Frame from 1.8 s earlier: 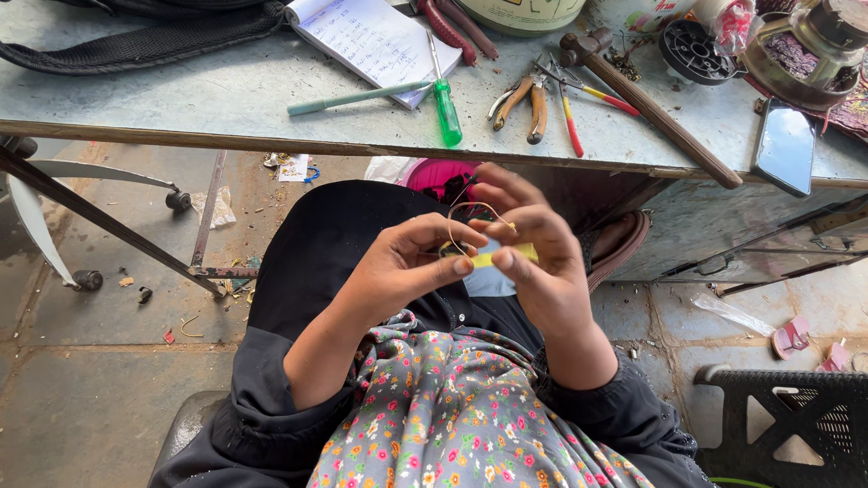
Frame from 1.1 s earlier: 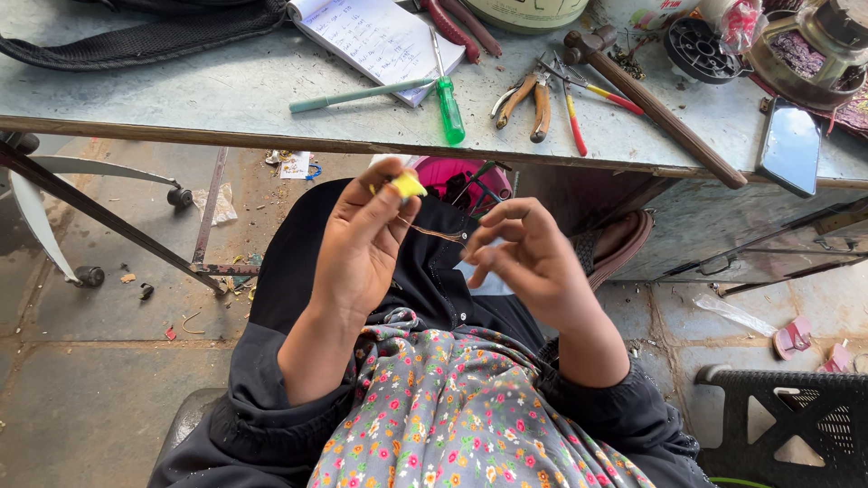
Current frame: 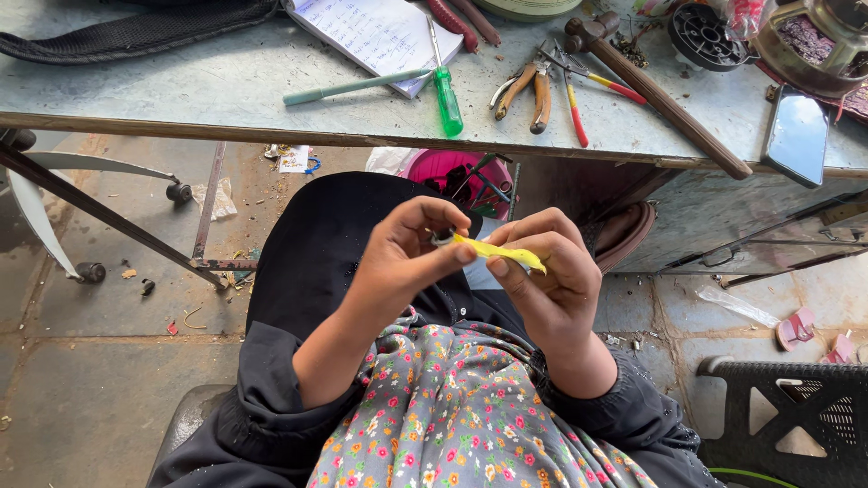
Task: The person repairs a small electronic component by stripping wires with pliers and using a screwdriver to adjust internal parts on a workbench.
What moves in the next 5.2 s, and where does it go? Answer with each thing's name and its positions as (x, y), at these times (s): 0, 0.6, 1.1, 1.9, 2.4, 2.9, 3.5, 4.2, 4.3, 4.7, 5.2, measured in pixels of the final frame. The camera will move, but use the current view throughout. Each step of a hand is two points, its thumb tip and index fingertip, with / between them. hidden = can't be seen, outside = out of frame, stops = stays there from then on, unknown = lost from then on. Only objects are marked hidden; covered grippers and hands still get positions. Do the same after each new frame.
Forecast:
small electronic component with wires: (445, 239) (455, 254) (459, 253) (468, 243) (476, 259) (479, 249) (464, 250) (474, 253) (472, 247) (471, 245) (477, 262)
yellow tape strip: (502, 252) (518, 243) (523, 245) (530, 263) (539, 257) (539, 252) (521, 305) (547, 252) (520, 244) (556, 275) (509, 273)
left hand: (472, 259)/(469, 221) (456, 266)/(477, 214) (461, 271)/(481, 231) (476, 261)/(465, 216) (485, 282)/(489, 227) (476, 275)/(480, 233) (464, 267)/(461, 234) (476, 273)/(471, 233) (475, 265)/(472, 228) (481, 265)/(474, 214) (484, 282)/(484, 242)
right hand: (493, 260)/(499, 257) (533, 246)/(525, 249) (534, 249)/(526, 248) (493, 256)/(498, 244) (524, 258)/(517, 253) (519, 250)/(518, 244) (493, 291)/(504, 290) (539, 254)/(544, 246) (546, 243)/(559, 228) (487, 287)/(506, 220) (505, 283)/(517, 277)

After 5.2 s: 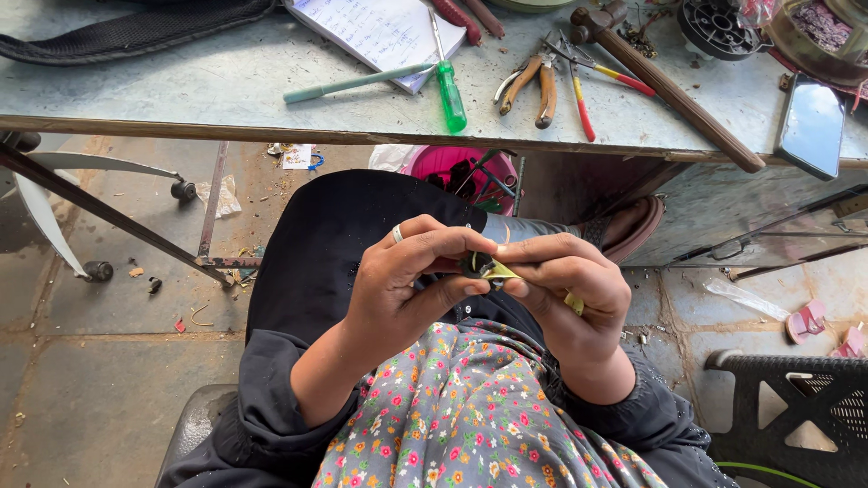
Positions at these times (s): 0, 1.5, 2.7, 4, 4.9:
small electronic component with wires: (479, 264) (457, 217) (467, 245) (459, 228) (462, 268)
yellow tape strip: (513, 275) (510, 244) (510, 241) (471, 228) (462, 267)
left hand: (486, 286)/(487, 244) (459, 234)/(458, 221) (480, 268)/(481, 226) (455, 238)/(458, 218) (456, 268)/(456, 258)
right hand: (508, 285)/(521, 280) (507, 251)/(503, 244) (517, 237)/(513, 233) (584, 202)/(626, 139) (468, 261)/(473, 250)

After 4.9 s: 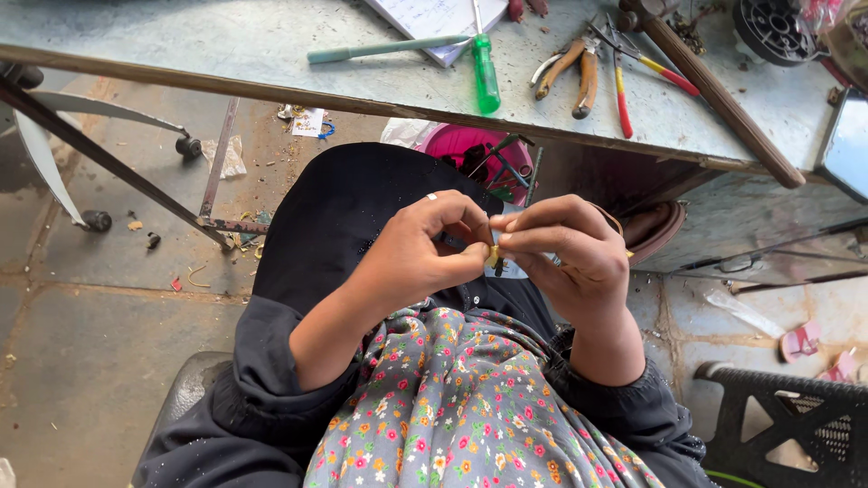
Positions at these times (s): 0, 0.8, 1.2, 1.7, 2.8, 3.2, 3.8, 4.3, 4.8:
small electronic component with wires: (494, 255) (475, 208) (475, 213) (471, 215) (485, 206) (496, 205) (447, 281) (450, 273) (469, 269)
yellow tape strip: (494, 253) (475, 212) (472, 216) (471, 219) (489, 222) (510, 218) (450, 275) hidden hidden
left hand: (483, 253)/(484, 243) (467, 218)/(466, 211) (465, 222)/(465, 213) (462, 222)/(462, 217) (494, 240)/(476, 183) (487, 221)/(483, 197) (479, 237)/(483, 225) (472, 226)/(471, 210) (474, 221)/(474, 205)
right hand: (500, 247)/(507, 237) (479, 229)/(486, 212) (481, 232)/(484, 220) (478, 227)/(483, 215) (493, 229)/(504, 210) (512, 221)/(519, 210) (492, 234)/(496, 221) (459, 273)/(450, 255) (467, 280)/(464, 266)

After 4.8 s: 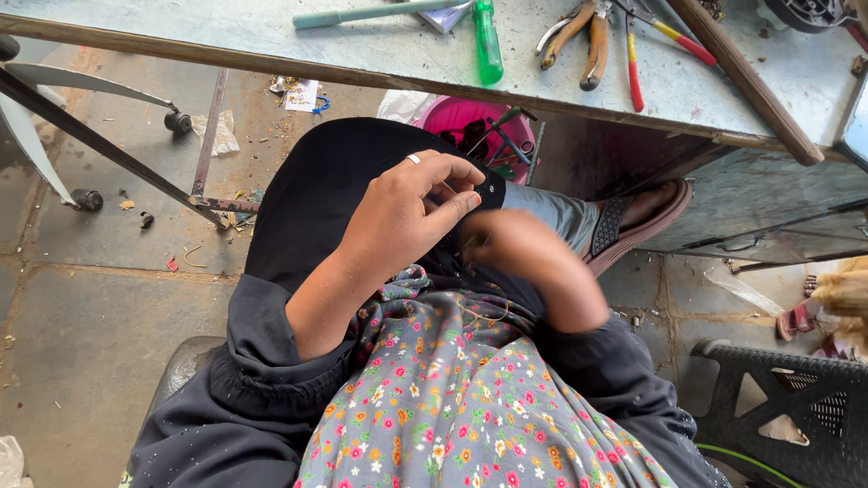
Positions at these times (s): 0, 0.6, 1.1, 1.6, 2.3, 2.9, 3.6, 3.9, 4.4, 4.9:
small electronic component with wires: (471, 248) (491, 200) (495, 194) (412, 129) (489, 193) (516, 211) (505, 208) (503, 207) (479, 186) (528, 165)
yellow tape strip: hidden (501, 204) (512, 197) (441, 246) hidden hidden hidden (498, 218) (504, 201) (556, 165)
left hand: (476, 198)/(476, 181) (489, 213)/(494, 184) (486, 211)/(483, 190) (406, 145)/(420, 128) (458, 184)/(481, 168) (480, 208)/(492, 194) (488, 212)/(497, 189) (482, 205)/(496, 187) (446, 171)/(475, 166) (443, 167)/(483, 183)
right hand: (469, 259)/(466, 245) (524, 214)/(530, 197) (509, 218)/(515, 201) (474, 261)/(467, 249) (809, 291)/(764, 241) (527, 217)/(529, 205) (518, 214)/(521, 211) (522, 213)/(518, 215) (528, 201)/(521, 200) (570, 167)/(569, 165)

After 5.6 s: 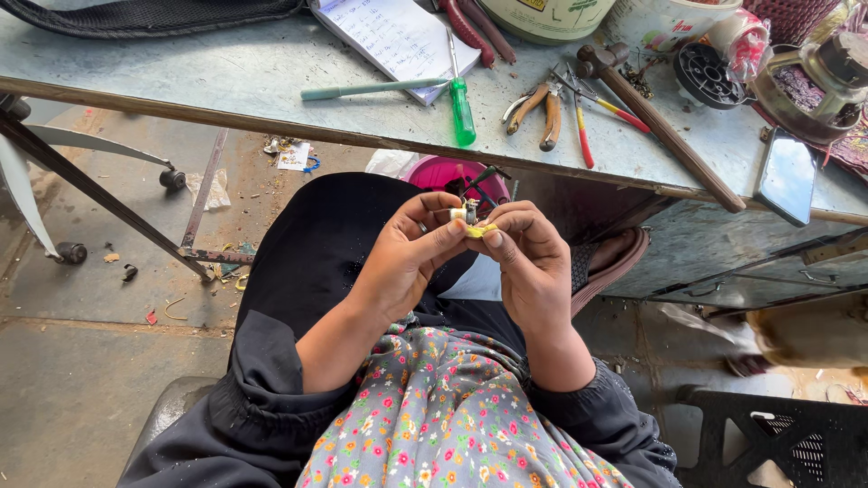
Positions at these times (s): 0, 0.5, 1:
yellow tape strip: (479, 230) (472, 228) (456, 237)
left hand: (456, 224)/(458, 204) (444, 211)/(455, 205) (428, 200)/(448, 199)
right hand: (495, 234)/(490, 232) (484, 235)/(484, 231) (466, 252)/(470, 246)

